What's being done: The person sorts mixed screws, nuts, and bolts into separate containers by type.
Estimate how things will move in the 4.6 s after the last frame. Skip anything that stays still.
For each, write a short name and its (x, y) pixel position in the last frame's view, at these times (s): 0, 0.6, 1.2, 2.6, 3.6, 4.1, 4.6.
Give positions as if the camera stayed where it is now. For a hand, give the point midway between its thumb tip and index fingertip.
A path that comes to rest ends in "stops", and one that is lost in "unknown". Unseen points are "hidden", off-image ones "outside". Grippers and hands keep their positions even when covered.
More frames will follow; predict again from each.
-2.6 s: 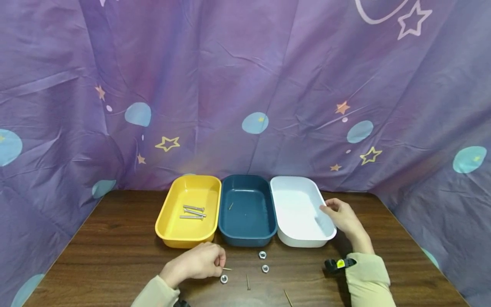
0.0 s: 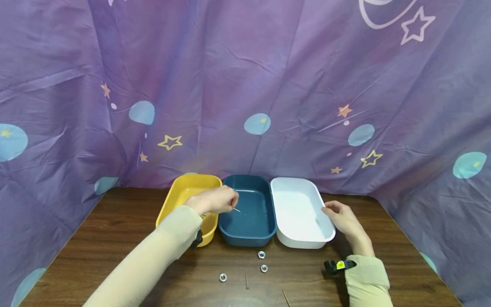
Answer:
thin brass screw: (236, 210) (244, 201) (244, 209) (256, 211) stops
left hand: (238, 206) (248, 198) (252, 196) (262, 231) (255, 268) (252, 276) (249, 279)

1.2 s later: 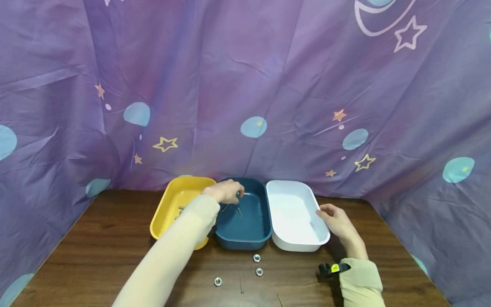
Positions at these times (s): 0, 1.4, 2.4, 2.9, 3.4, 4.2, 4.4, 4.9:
thin brass screw: (239, 211) (252, 213) stops
thin brass screw: (241, 286) (241, 286) (241, 286) (242, 284) (243, 287) (249, 268) (249, 255) (244, 221)
left hand: (247, 199) (258, 234) (251, 272) (248, 279) (245, 283) (249, 264) (249, 251) (247, 220)

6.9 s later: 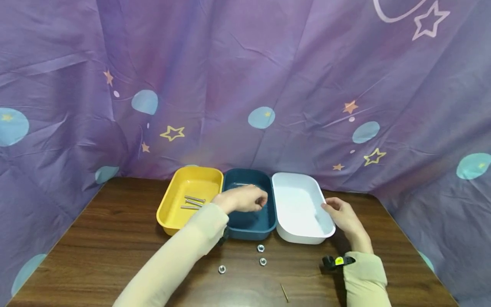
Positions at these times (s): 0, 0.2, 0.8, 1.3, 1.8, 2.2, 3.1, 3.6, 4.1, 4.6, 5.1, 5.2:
thin brass screw: (285, 293) (285, 293) (285, 293) (285, 293) (285, 293) (287, 295) (290, 283) (286, 260) (264, 228) (249, 202) (247, 197) (246, 197)
left hand: (268, 207) (274, 217) (285, 239) (295, 274) (289, 287) (286, 288) (290, 280) (285, 259) (266, 227) (253, 201) (251, 196) (251, 196)

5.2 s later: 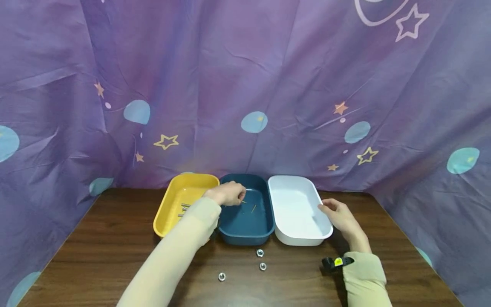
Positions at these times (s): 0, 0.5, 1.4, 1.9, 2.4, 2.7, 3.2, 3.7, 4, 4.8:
thin brass screw: (242, 201) (242, 202) (231, 213) stops
left hand: (247, 200) (246, 201) (255, 200) (251, 217) (240, 243) (233, 256) (229, 277) (231, 276) (232, 278) (228, 279)

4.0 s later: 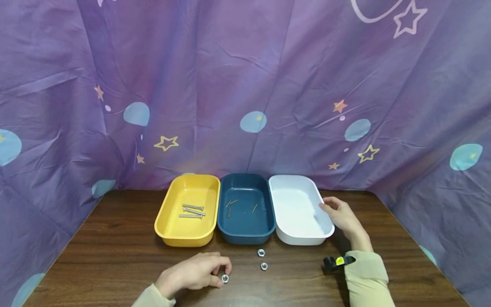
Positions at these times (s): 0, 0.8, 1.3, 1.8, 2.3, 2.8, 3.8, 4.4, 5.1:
silver hex nut: (225, 279) (220, 278) (225, 272) (243, 254) (256, 225) (276, 209) (302, 200) (293, 216) (293, 216)
left hand: (233, 278) (229, 279) (233, 273) (251, 256) (264, 228) (282, 210) (306, 201) (307, 198) (304, 208)

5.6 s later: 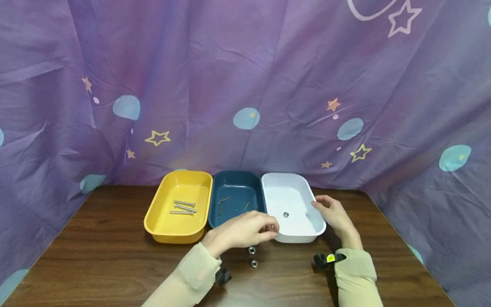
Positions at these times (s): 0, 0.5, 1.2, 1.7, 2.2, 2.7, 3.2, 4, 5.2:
silver hex nut: (254, 263) (254, 263) (254, 263) (251, 266) (250, 267) (251, 268) (259, 259) (280, 211) (284, 209)
left hand: (283, 232) (272, 254) (261, 265) (258, 266) (256, 267) (257, 268) (266, 259) (287, 212) (295, 197)

